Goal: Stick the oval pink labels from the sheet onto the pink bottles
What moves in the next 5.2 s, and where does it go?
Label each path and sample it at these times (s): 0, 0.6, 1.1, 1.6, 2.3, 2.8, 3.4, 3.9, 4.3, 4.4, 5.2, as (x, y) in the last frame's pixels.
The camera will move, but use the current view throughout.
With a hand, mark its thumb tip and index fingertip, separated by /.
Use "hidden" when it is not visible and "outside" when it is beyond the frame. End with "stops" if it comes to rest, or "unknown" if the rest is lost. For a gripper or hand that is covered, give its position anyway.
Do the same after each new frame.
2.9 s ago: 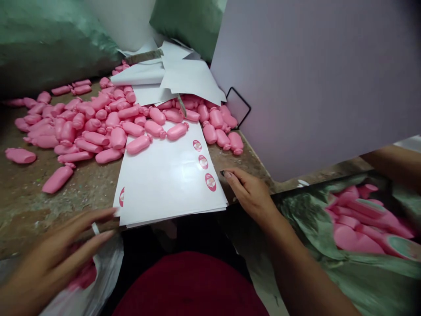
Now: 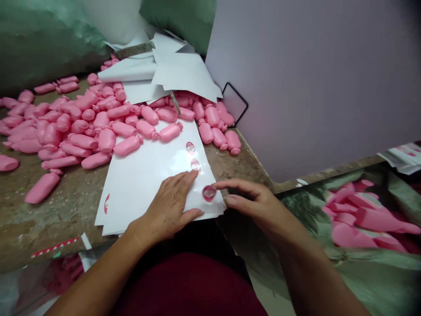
pink bottle: (43, 188) (31, 189) (97, 207) (140, 206) (133, 209) (133, 206) (131, 205) (153, 217) (152, 215) (152, 215) (155, 212)
oval pink label: (209, 193) (189, 205) (170, 217) (163, 221) (161, 228) (164, 217) (172, 220) (156, 226) (154, 222) (154, 221) (156, 217)
small black picking tool: hidden hidden (187, 199) (188, 202) (186, 215) (192, 203) (195, 210) hidden hidden hidden hidden
left hand: (199, 210)/(200, 174) (47, 187)/(53, 183) (119, 207)/(108, 193) (161, 208)/(151, 200) (154, 207)/(144, 201) (151, 204)/(142, 196) (152, 201)/(144, 195) (132, 193)/(156, 192) (126, 193)/(155, 191) (127, 193)/(155, 190) (133, 193)/(156, 189)

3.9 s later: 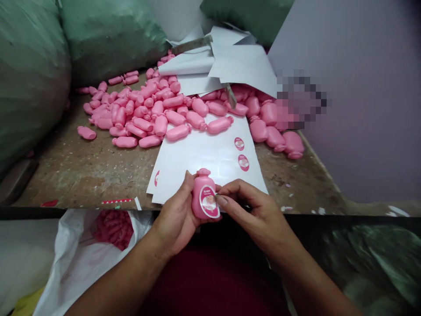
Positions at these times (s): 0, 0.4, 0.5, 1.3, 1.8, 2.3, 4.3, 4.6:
small black picking tool: hidden hidden hidden hidden hidden (224, 191) (283, 153) (263, 156)
left hand: (193, 168)/(208, 174) (185, 168)/(207, 173) (186, 167)/(207, 173) (188, 170)/(208, 172) (196, 172)/(210, 172) (220, 204)/(213, 174) unknown
right hand: (216, 196)/(217, 201) (215, 192)/(216, 198) (216, 193)/(216, 198) (215, 190)/(216, 196) (216, 191)/(218, 197) (218, 192)/(215, 193) (278, 154)/(270, 156) (262, 157)/(255, 155)

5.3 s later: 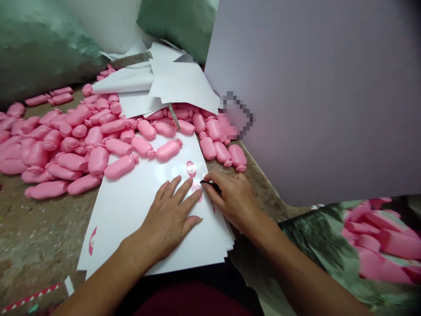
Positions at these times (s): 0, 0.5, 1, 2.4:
small black picking tool: (210, 184) (207, 183) (212, 208) (209, 210)
left hand: (198, 216)/(199, 190) (199, 216)/(200, 190) (194, 226)/(198, 213) (196, 229)/(198, 213)
right hand: (206, 183)/(204, 185) (202, 183)/(200, 185) (213, 206)/(205, 204) (209, 209)/(202, 207)

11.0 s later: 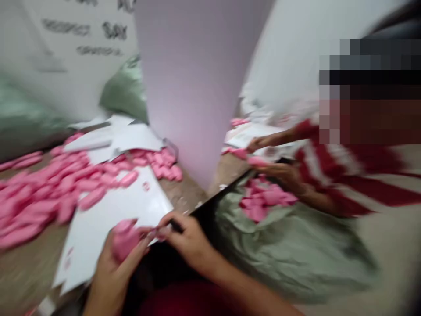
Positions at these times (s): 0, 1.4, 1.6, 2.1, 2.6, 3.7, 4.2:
pink bottle: (125, 240) (134, 227) (133, 227) (134, 227) (132, 223) (129, 228) (133, 235)
oval pink label: (160, 233) (137, 230) (137, 230) (137, 230) (138, 232) (130, 228) (133, 236)
small black picking tool: (174, 227) (154, 215) (154, 215) (153, 215) (153, 215) (156, 216) (149, 216)
left hand: (147, 232)/(132, 222) (117, 215)/(137, 212) (118, 215)/(137, 212) (120, 215)/(137, 211) (137, 218)/(137, 212) (131, 220)/(132, 214) (143, 246)/(139, 217)
right hand: (156, 231)/(156, 234) (138, 221)/(145, 212) (138, 220)/(145, 213) (137, 220)/(145, 213) (137, 222)/(143, 214) (143, 219)/(142, 213) (130, 227)/(133, 218)

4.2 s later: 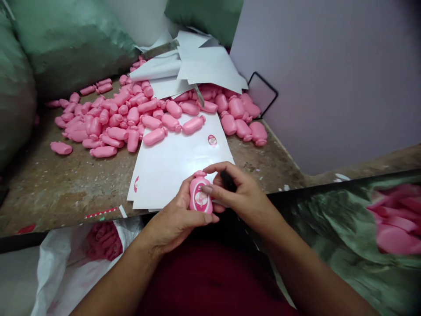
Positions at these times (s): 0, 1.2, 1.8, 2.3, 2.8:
pink bottle: (133, 140) (129, 137) (217, 173) stops
small black picking tool: (227, 182) (229, 158) (223, 150) (223, 150) (221, 148)
left hand: (218, 218)/(208, 175) (130, 145)/(127, 137) (205, 179)/(215, 177) stops
right hand: (200, 186)/(202, 175) (228, 156)/(223, 158) (221, 148)/(218, 150) (222, 147)/(218, 149) (222, 146)/(215, 146)

